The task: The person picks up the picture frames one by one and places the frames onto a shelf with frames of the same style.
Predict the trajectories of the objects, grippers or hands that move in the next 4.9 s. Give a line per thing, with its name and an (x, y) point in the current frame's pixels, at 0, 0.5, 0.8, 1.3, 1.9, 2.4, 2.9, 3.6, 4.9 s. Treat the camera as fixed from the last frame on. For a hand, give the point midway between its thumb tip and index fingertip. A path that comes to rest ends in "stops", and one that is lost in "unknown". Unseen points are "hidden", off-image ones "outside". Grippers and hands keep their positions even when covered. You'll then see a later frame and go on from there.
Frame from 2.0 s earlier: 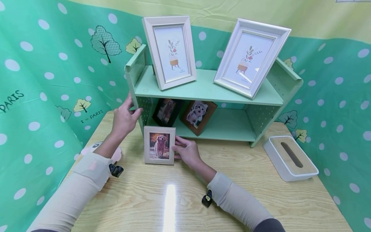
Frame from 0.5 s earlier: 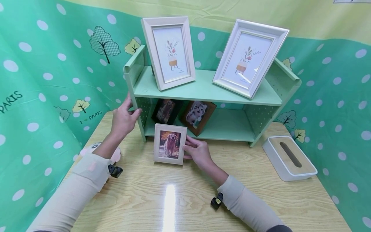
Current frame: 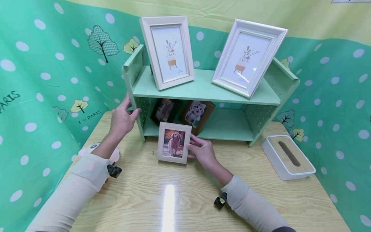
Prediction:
small beige frame with dog photo: (174, 143) (179, 143) (182, 142) (187, 142) (194, 141) (201, 141) (208, 140) (216, 139) (228, 134)
right hand: (186, 139) (192, 139) (195, 139) (200, 139) (207, 139) (214, 139) (221, 139) (230, 139) (243, 134)

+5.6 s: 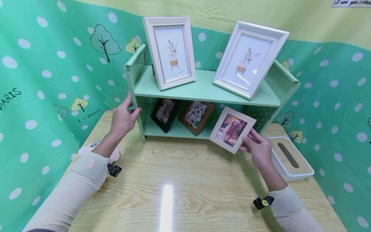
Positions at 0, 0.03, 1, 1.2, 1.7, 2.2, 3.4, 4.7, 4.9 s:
small beige frame with dog photo: (232, 130) (232, 130) (232, 126) (232, 125) (233, 123) (234, 121) (232, 120) stops
right hand: (246, 131) (246, 131) (245, 127) (245, 126) (246, 124) (246, 122) (244, 120) stops

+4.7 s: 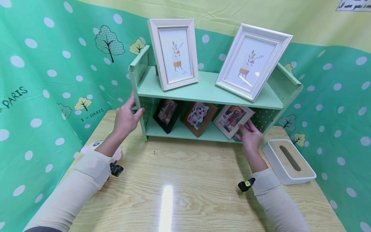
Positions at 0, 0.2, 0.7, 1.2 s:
left hand: (136, 96) (135, 96) (136, 96) (126, 97)
right hand: (244, 120) (244, 120) (244, 121) (249, 126)

